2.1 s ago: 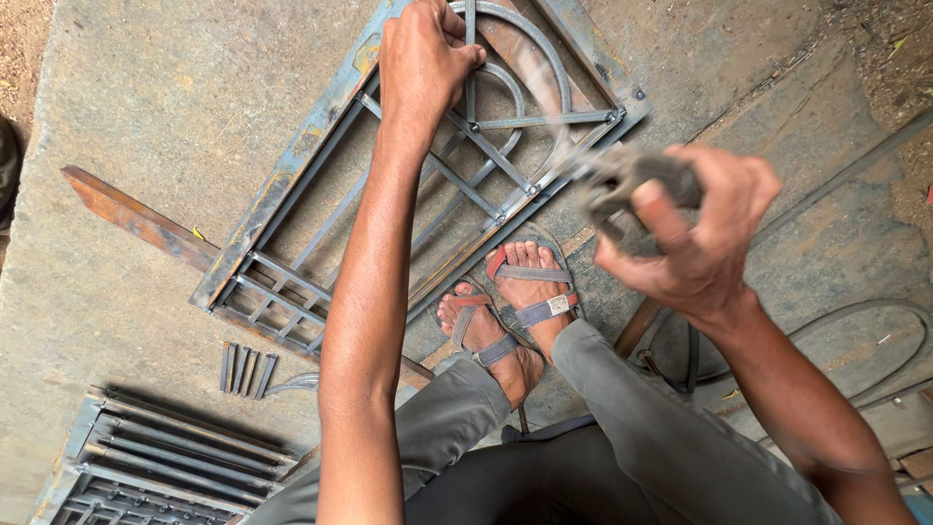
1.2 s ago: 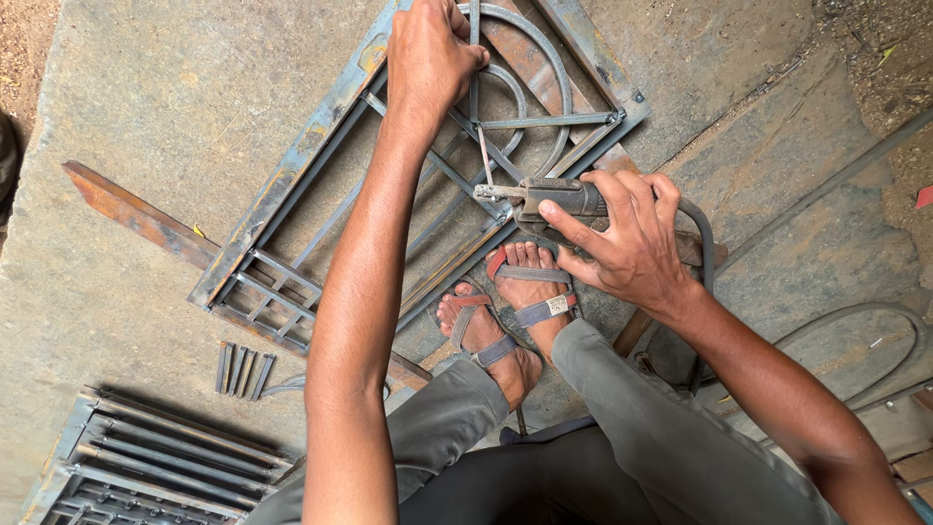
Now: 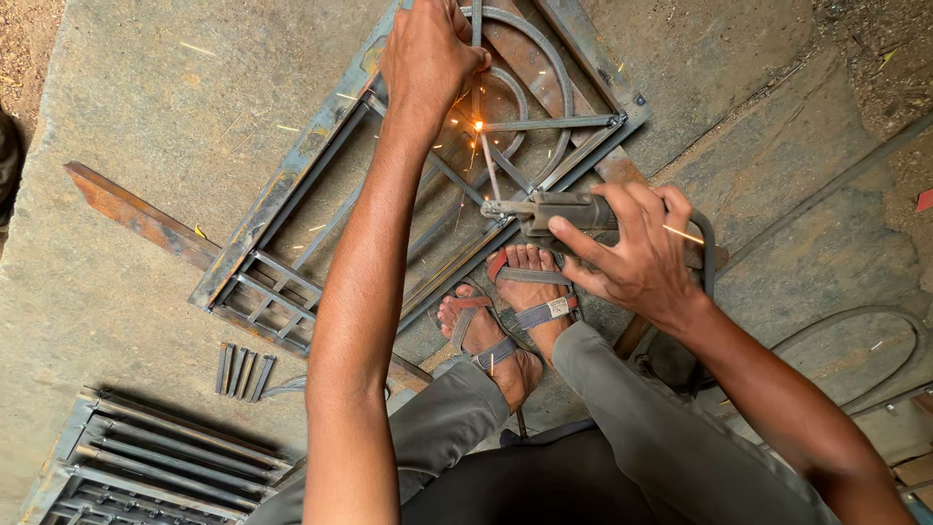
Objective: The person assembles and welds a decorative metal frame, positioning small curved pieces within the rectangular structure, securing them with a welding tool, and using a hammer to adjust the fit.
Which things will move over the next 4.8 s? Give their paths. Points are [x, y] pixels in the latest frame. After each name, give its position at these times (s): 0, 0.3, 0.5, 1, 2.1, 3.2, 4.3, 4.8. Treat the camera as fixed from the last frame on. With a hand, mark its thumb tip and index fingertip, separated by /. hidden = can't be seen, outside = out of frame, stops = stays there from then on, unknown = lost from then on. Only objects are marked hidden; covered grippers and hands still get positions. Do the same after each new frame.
welding electrode holder: [569, 216] [602, 201] [669, 142] [641, 20] [607, 1] outside outside outside
left hand: [485, 59]/[457, 42] [483, 58]/[456, 43] [480, 54]/[458, 42] [471, 50]/[456, 34] [480, 32]/[467, 26] [482, 26]/[456, 21] [482, 22]/[441, 16] [483, 26]/[443, 21]
right hand: [562, 254]/[550, 220] [589, 249]/[591, 208] [626, 204]/[677, 147] [603, 116]/[674, 18] outside/[604, 20] [619, 3]/[573, 17] outside/[580, 4] [622, 15]/[580, 8]

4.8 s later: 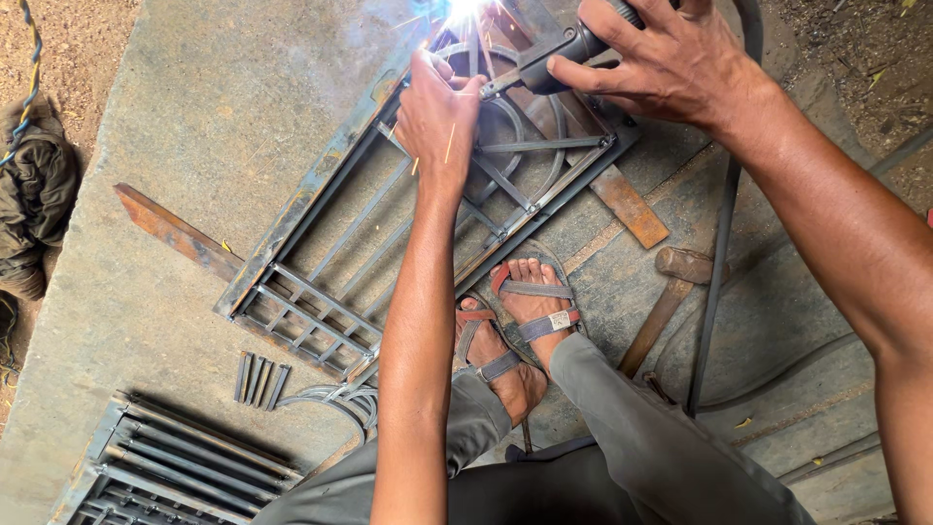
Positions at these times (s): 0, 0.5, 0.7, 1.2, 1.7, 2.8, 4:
welding electrode holder: [566, 55] [639, 178] [564, 240] [541, 246] [542, 236] stops
left hand: [479, 79]/[443, 74] [381, 154]/[343, 146] [338, 392]/[318, 356] [380, 512]/[368, 450] [403, 522]/[398, 451] [403, 512]/[398, 447] [400, 513]/[395, 445]
right hand: [604, 72]/[560, 69] [629, 227]/[642, 188] [564, 284]/[570, 246] [544, 281]/[545, 251] [546, 275]/[542, 240] [547, 272]/[545, 233] [550, 270]/[546, 228]

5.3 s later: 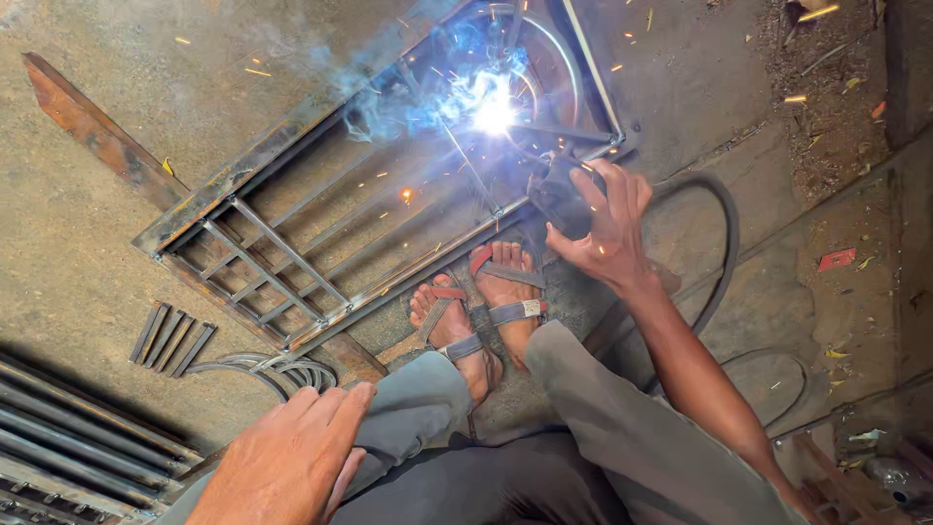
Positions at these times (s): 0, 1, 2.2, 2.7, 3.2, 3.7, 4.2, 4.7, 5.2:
welding electrode holder: [560, 190] [597, 199] [702, 228] [697, 226] [702, 224] [700, 225] [699, 224] [798, 299] [868, 353]
left hand: [360, 465]/[362, 388] [340, 462]/[355, 385] [314, 404]/[319, 381] [324, 440]/[325, 379] [328, 436]/[326, 377] [326, 429]/[321, 378] [309, 447]/[320, 380] [316, 465]/[335, 389] outside/[311, 512]
right hand: [550, 227]/[578, 173] [565, 239]/[584, 196] [646, 279]/[674, 224] [643, 278]/[673, 222] [642, 276]/[676, 224] [636, 279]/[671, 222] [639, 276]/[673, 216] [481, 255]/[491, 236] [666, 284]/[716, 266]

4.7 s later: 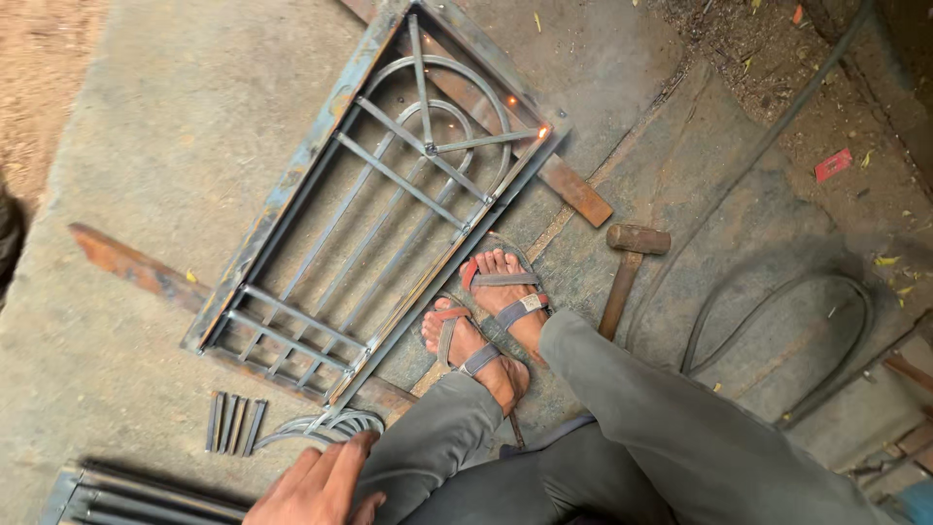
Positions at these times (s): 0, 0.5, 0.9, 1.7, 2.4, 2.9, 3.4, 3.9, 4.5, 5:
welding electrode holder: [726, 202] [845, 219] [692, 75] [735, 113] [787, 158] stops
decorative rectangular metal frame: [376, 211] [376, 211] [376, 211] [386, 202] [378, 237] [300, 239] [289, 202] [279, 245] [279, 203] [421, 221]
left hand: [371, 502]/[367, 428] outside/[345, 511] outside [446, 286]/[430, 281] [421, 332]/[391, 323] [286, 316]/[257, 276] [240, 273]/[197, 256] [291, 272]/[237, 278] [152, 226]/[107, 288] [322, 218]/[301, 247]
right hand: [478, 283]/[481, 264] [649, 243]/[681, 209] [681, 119]/[731, 65] [451, 277]/[420, 268] [436, 305]/[421, 280] [299, 255]/[298, 245] [276, 251]/[232, 234] [348, 201]/[337, 184] [379, 231]/[374, 217] [481, 293]/[471, 283]

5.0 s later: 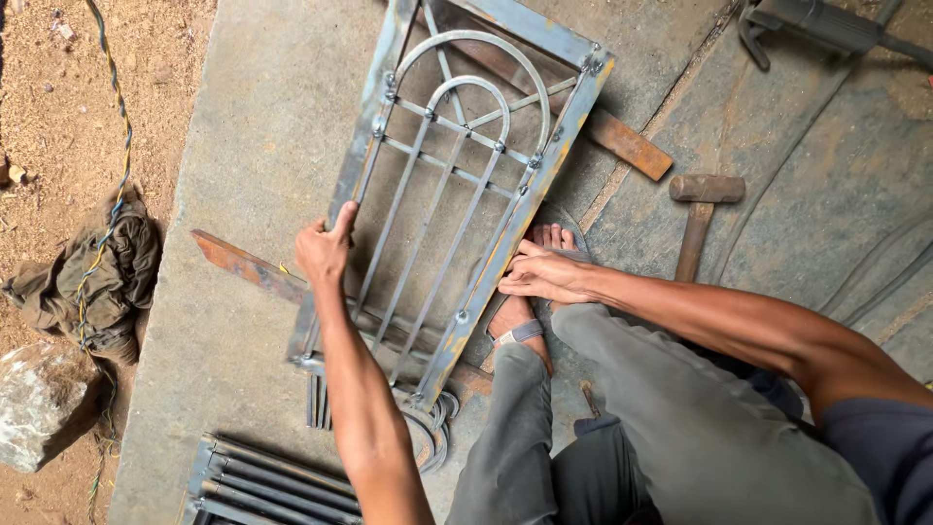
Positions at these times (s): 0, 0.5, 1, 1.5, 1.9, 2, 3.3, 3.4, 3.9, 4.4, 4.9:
welding electrode holder: [816, 20] [816, 20] [816, 20] [816, 20] [816, 20] [816, 20] [816, 20] [816, 20] [816, 20] [816, 20] [862, 39]
decorative rectangular metal frame: [445, 197] [449, 195] [454, 197] [465, 200] stops
wooden-handled hammer: [698, 222] [698, 222] [714, 233] [724, 177] [532, 93] [530, 91] [530, 71] [527, 92] [576, 229] [557, 130] outside
left hand: [353, 202]/[341, 233] [358, 191]/[341, 220] [407, 201]/[346, 176] [494, 240]/[410, 203] [495, 240]/[407, 206] [495, 240]/[406, 206] [486, 239]/[408, 203] [486, 239]/[409, 203] [506, 254]/[430, 198] [510, 194]/[473, 157] [585, 35]/outside
right hand: [514, 267]/[505, 259] [515, 263]/[504, 257] [711, 247]/[755, 236] [708, 209]/[718, 183] [567, 125]/[554, 62] [566, 125]/[552, 62] [564, 102]/[553, 40] [562, 116]/[545, 57] [598, 250]/[600, 210] [672, 176]/[672, 150] [833, 101]/[875, 55]

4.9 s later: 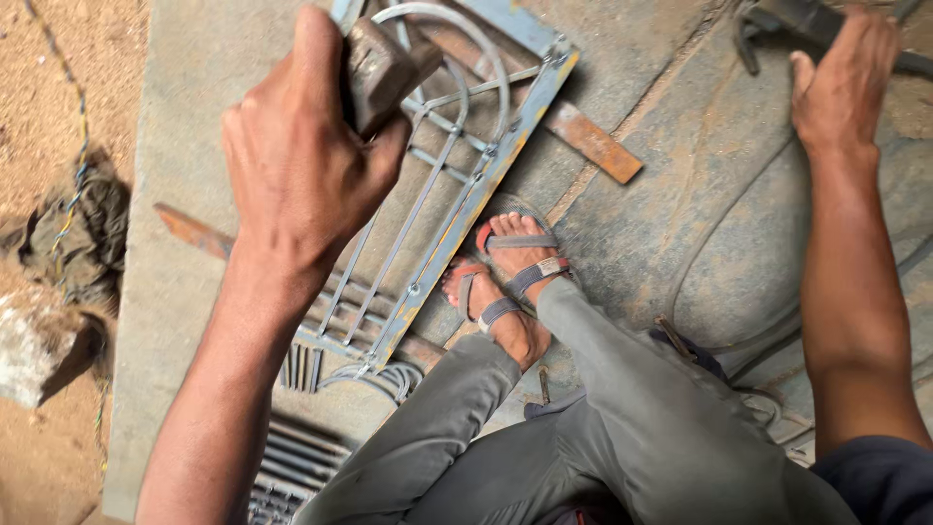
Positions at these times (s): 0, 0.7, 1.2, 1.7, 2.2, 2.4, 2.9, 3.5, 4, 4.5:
welding electrode holder: [809, 20] [545, 183] [520, 160] [529, 148] [517, 149] [515, 148] [514, 147] [509, 145] [513, 143] [561, 141]
wooden-handled hammer: [388, 73] [422, 68] [413, 70] [421, 63] [419, 57] [424, 55] [427, 62] [433, 65] [439, 63] [441, 49]
left hand: [378, 109]/[331, 63] [409, 99]/[388, 55] [406, 94]/[385, 60] [414, 94]/[388, 61] [410, 92]/[387, 59] [409, 94]/[388, 57] [414, 89]/[395, 56] [428, 72]/[413, 42] [428, 88]/[411, 50] [429, 90]/[409, 33]
right hand: [803, 72]/[855, 17] [550, 225]/[567, 190] [510, 192]/[531, 144] [515, 190]/[537, 147] [509, 191]/[530, 147] [509, 193]/[526, 149] [506, 189]/[525, 147] [507, 188]/[525, 145] [509, 185]/[528, 143] [537, 188]/[565, 147]

